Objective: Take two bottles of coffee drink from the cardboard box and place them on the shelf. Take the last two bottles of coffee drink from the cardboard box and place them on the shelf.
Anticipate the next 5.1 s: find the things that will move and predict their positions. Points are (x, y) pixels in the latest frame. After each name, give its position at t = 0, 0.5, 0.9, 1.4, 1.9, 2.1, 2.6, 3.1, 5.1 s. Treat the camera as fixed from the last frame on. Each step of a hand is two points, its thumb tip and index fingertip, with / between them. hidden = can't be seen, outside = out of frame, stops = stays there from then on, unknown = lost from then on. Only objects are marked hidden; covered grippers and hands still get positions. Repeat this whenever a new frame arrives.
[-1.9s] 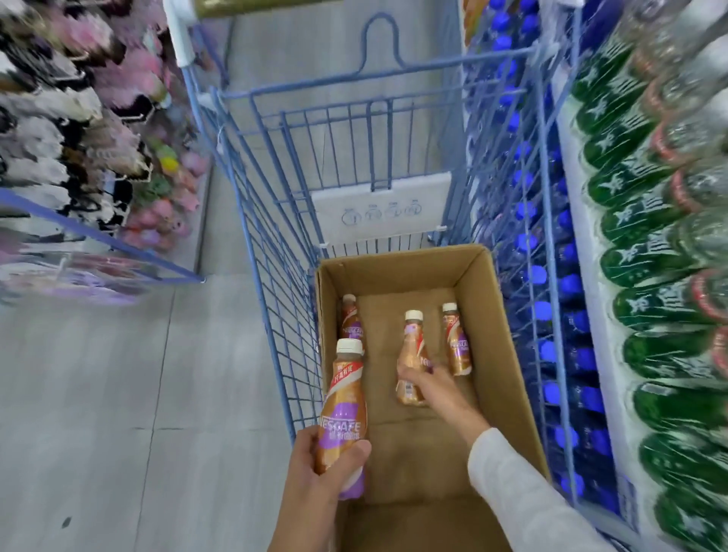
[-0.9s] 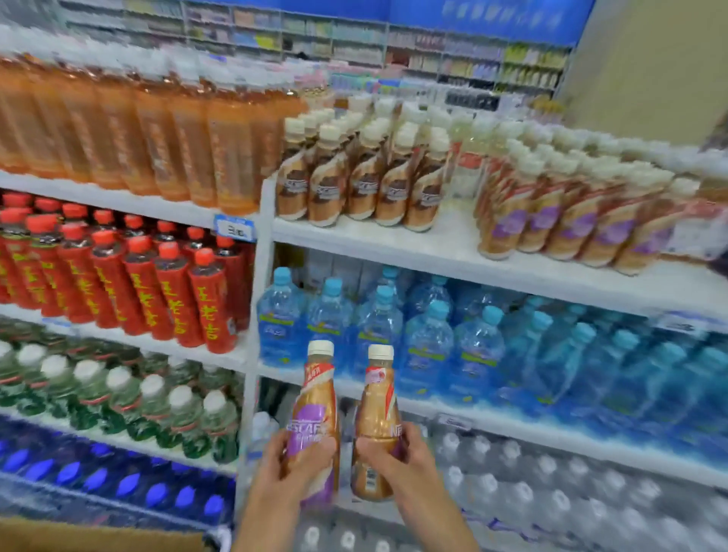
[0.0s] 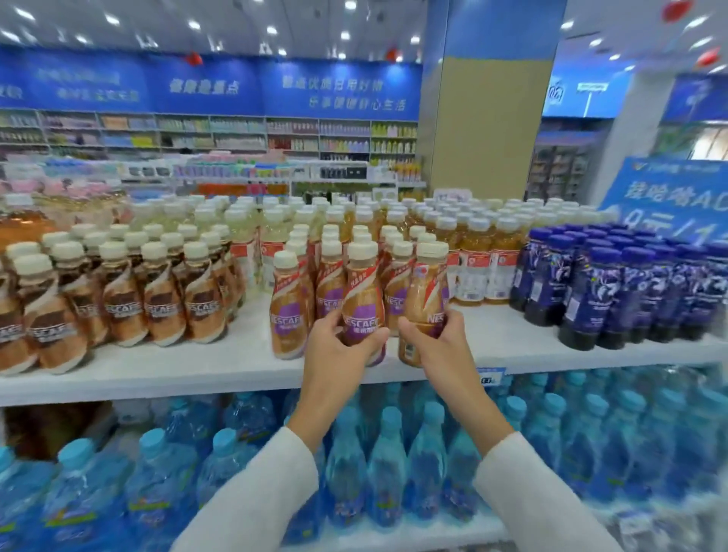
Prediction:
purple-label Nescafe coffee bottle: (363, 303) (361, 303) (363, 304) (363, 305) (326, 306) (327, 304) (328, 301) (327, 301) (337, 299)
purple-label Nescafe coffee bottle: (425, 303) (418, 302) (416, 303) (403, 305) (365, 303) (365, 300) (366, 300) (366, 299) (373, 299)
left hand: (388, 327)/(355, 308) (385, 329)/(350, 302) (383, 336)/(345, 317) (380, 338)/(341, 319) (346, 340)/(312, 325) (346, 339)/(314, 324) (347, 338)/(315, 324) (347, 337)/(314, 323) (192, 515)/(169, 498)
right hand: (399, 319)/(427, 303) (393, 327)/(430, 303) (400, 337)/(427, 308) (388, 341)/(413, 315) (349, 336)/(379, 317) (350, 332)/(379, 313) (352, 332)/(379, 312) (352, 334)/(380, 312) (280, 489)/(284, 453)

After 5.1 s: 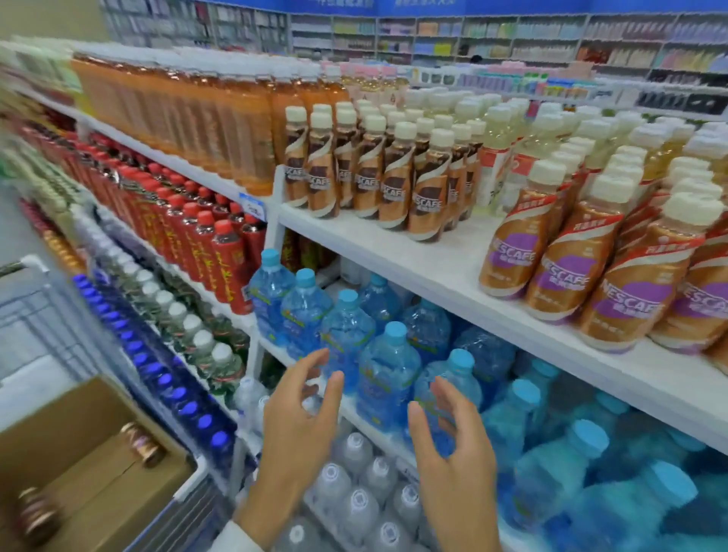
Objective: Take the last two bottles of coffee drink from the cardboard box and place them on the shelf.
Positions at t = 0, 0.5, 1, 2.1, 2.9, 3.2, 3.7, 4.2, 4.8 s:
purple-label Nescafe coffee bottle: (38, 514) (38, 514) (38, 514) (21, 520) (41, 534) (41, 546) outside (103, 408) (452, 417)
purple-label Nescafe coffee bottle: (143, 444) (143, 444) (143, 444) (143, 444) (136, 443) (122, 457) (59, 422) (169, 412) (560, 491)
left hand: (338, 373)/(330, 349) outside outside (35, 497)/(11, 521) (45, 505)/(32, 520) (44, 514)/(27, 533) outside (56, 441)/(76, 420) (449, 510)/(446, 437)

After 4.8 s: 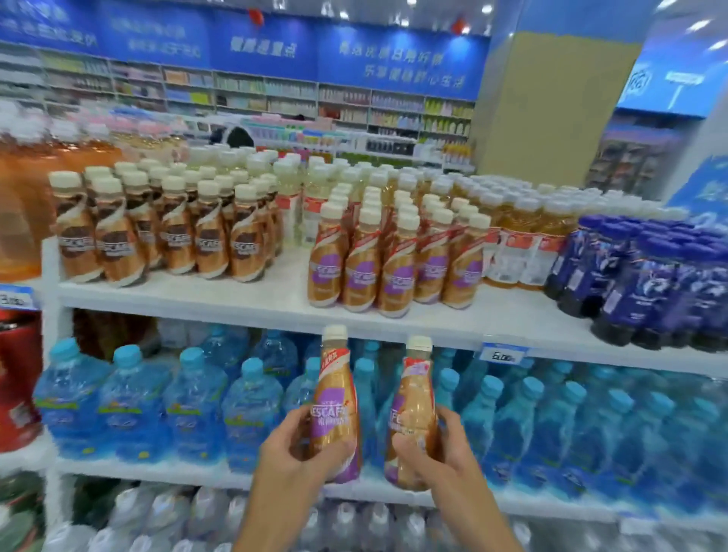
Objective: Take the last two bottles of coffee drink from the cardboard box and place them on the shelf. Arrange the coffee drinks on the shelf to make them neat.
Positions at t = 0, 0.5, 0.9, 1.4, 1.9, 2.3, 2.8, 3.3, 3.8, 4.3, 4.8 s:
purple-label Nescafe coffee bottle: (334, 404) (471, 267) (458, 277) (459, 277) (453, 275) (445, 274) (440, 271) (440, 271) (440, 269) (441, 276) (441, 276)
purple-label Nescafe coffee bottle: (413, 412) (513, 277) (513, 280) (502, 279) (490, 278) (484, 277) (477, 274) (477, 274) (477, 273) (476, 280) (476, 280)
left hand: (358, 457)/(336, 417) (491, 306)/(455, 271) (477, 308)/(441, 273) (474, 311)/(435, 282) (465, 312)/(430, 285) (458, 312)/(426, 287) (450, 310)/(426, 292) (451, 310)/(425, 289) (450, 309)/(425, 288) (424, 325)/(405, 296) (247, 341)/(242, 323)
right hand: (388, 441)/(413, 405) (495, 300)/(522, 274) (491, 304)/(520, 279) (480, 311)/(502, 283) (471, 315)/(498, 288) (468, 311)/(496, 289) (458, 307)/(491, 288) (464, 306)/(492, 284) (464, 307)/(490, 286) (471, 314)/(496, 287) (336, 323)/(344, 301)

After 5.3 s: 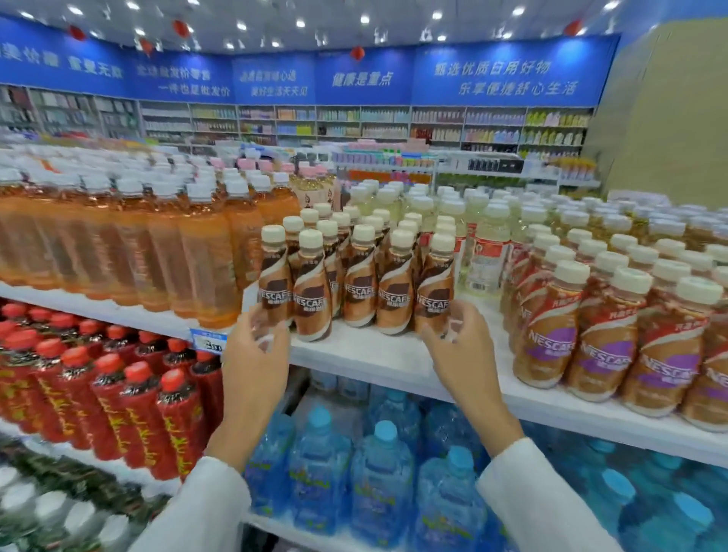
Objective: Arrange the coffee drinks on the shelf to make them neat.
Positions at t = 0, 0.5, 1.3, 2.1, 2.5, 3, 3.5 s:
left hand: (283, 317)/(267, 298) (287, 299)/(260, 275) (316, 291)/(295, 251) (325, 295)/(297, 259) stops
right hand: (424, 318)/(443, 300) (417, 312)/(447, 291) (423, 303)/(445, 277) (416, 312)/(446, 276) (416, 312)/(448, 278) (397, 286)/(423, 262) (381, 292)/(405, 272)

